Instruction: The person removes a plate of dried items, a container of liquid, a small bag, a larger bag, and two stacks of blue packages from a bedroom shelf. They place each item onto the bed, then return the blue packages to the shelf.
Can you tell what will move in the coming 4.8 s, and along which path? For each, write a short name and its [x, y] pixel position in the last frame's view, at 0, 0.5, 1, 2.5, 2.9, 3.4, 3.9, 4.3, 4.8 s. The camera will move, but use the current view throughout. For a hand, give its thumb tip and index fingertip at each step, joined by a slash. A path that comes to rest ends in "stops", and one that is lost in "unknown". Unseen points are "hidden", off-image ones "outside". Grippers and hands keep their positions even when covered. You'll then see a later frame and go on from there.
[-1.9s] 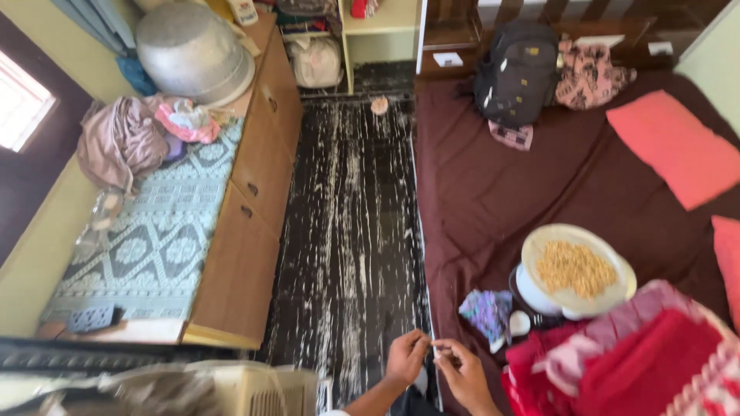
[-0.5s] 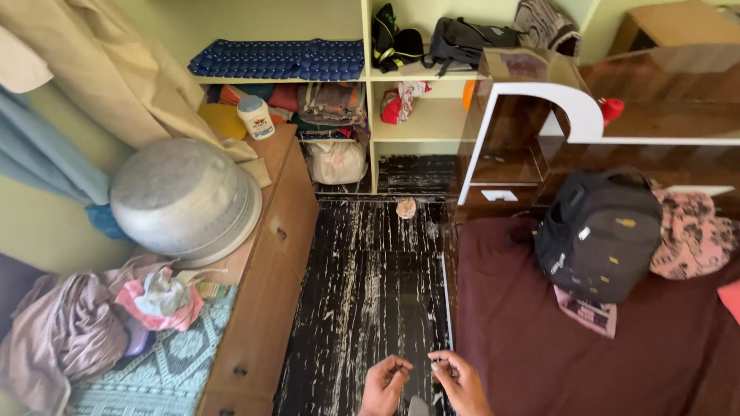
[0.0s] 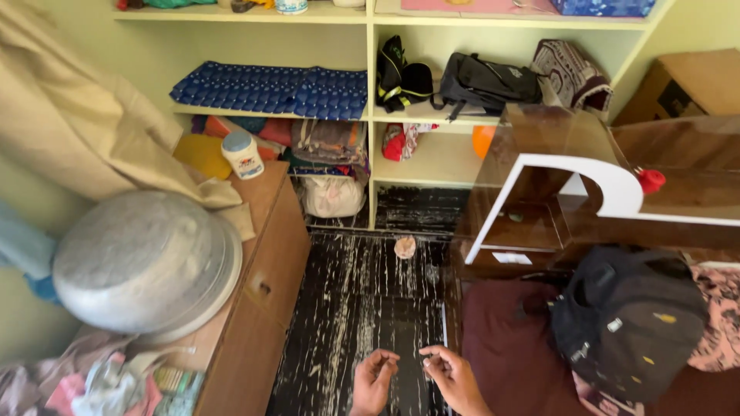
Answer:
small black bag with neon yellow trim: [400, 79] [400, 79] [400, 79] [405, 81] [404, 80] [406, 82] [405, 78] [406, 79] [408, 96]
left hand: [392, 356]/[398, 355] [378, 241]/[382, 239] [397, 172]/[394, 166] [402, 66]/[381, 52] [400, 71]/[383, 52] [398, 76]/[389, 59] [397, 91]/[395, 67] [398, 99]/[407, 86] [399, 86]/[390, 80]
right hand: [426, 363]/[421, 352] [406, 254]/[403, 250] [423, 172]/[421, 170] [411, 70]/[426, 61] [412, 69]/[426, 67] [419, 74]/[422, 78] [417, 71]/[412, 77] [410, 77]/[419, 83] [411, 94]/[423, 93]

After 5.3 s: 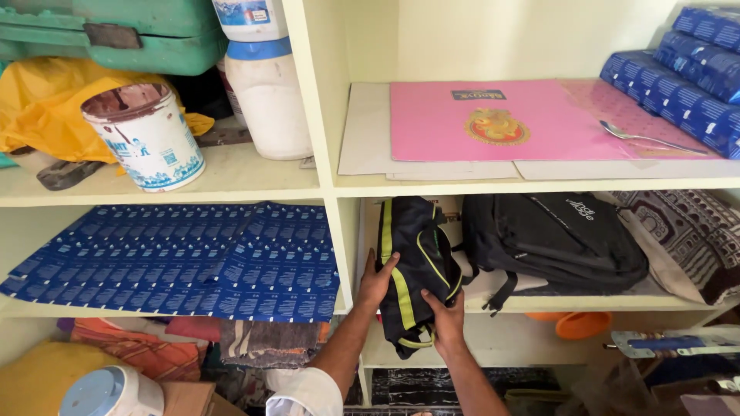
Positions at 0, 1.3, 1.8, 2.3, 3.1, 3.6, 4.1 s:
small black bag with neon yellow trim: [413, 268] [451, 384] outside outside outside outside outside
left hand: [399, 248]/[372, 242] [397, 304]/[403, 297] [425, 354]/[424, 331] outside outside outside outside
right hand: [423, 290]/[442, 276] outside/[512, 395] outside outside unknown

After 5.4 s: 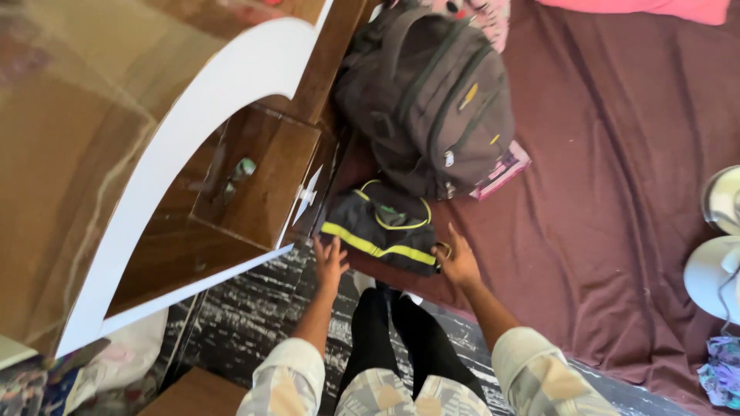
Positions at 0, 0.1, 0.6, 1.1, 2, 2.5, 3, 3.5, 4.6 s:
left hand: [336, 230]/[312, 226] [335, 236]/[319, 231] [408, 305]/[411, 281] [461, 348]/[476, 311] outside outside/[76, 407] outside outside outside
right hand: [425, 243]/[449, 211] [433, 251]/[454, 219] [453, 306]/[470, 267] [479, 371]/[483, 337] outside outside outside outside outside

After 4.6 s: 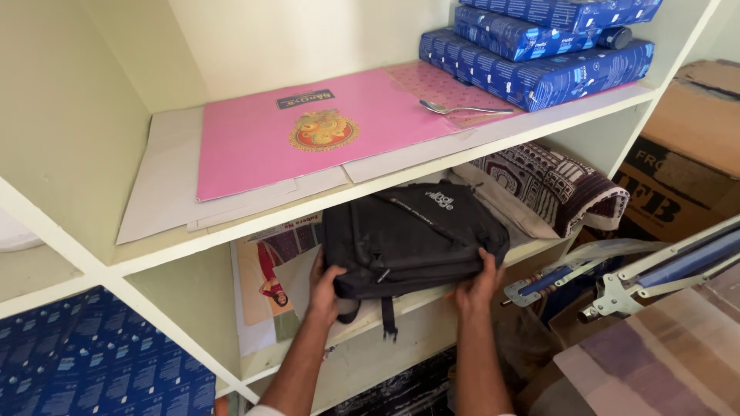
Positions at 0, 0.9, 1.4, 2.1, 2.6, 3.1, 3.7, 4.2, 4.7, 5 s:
black Swiss Military laptop bag: [413, 237] [396, 271] [389, 315] [398, 405] outside outside hidden hidden hidden hidden
left hand: [342, 268]/[330, 238] [297, 292]/[314, 296] [278, 354]/[298, 349] outside outside outside outside unknown
right hand: [483, 245]/[500, 232] [460, 322]/[481, 296] [467, 381]/[490, 347] outside outside unknown

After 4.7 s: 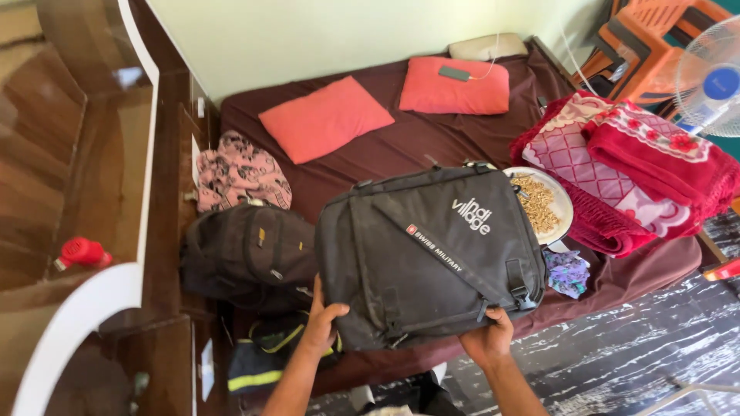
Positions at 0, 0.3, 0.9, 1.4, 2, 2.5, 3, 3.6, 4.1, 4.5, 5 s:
black Swiss Military laptop bag: [429, 257] [455, 241] [432, 193] [399, 186] [393, 226] [393, 234] [394, 229] [388, 226] stops
left hand: [342, 309]/[330, 267] [383, 289]/[364, 252] [374, 226]/[361, 206] [353, 214]/[341, 195] [357, 247]/[346, 231] [363, 247]/[347, 236] [364, 248]/[346, 243] [401, 290]/[402, 295] [417, 325]/[422, 326] [375, 396]/[382, 396] outside
right hand: [490, 310]/[474, 285] [511, 283]/[495, 269] [482, 224]/[465, 215] [443, 204]/[429, 202] [422, 231]/[415, 232] [417, 245]/[420, 249] [421, 258]/[426, 266] [428, 294]/[427, 295] [424, 312]/[422, 312] [371, 371]/[366, 371] outside

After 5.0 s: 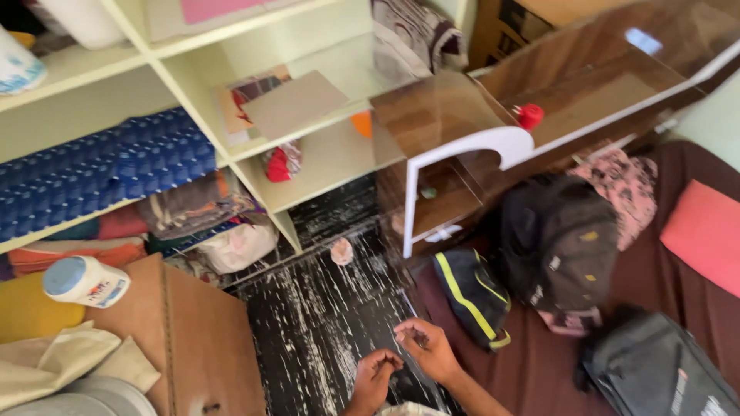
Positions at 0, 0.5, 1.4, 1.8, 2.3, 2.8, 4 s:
left hand: [393, 359]/[402, 359] [374, 274]/[380, 259] [334, 65]/[341, 70] outside outside outside outside
right hand: [398, 338]/[396, 332] [364, 251]/[363, 226] [378, 23]/[410, 3] outside outside outside outside

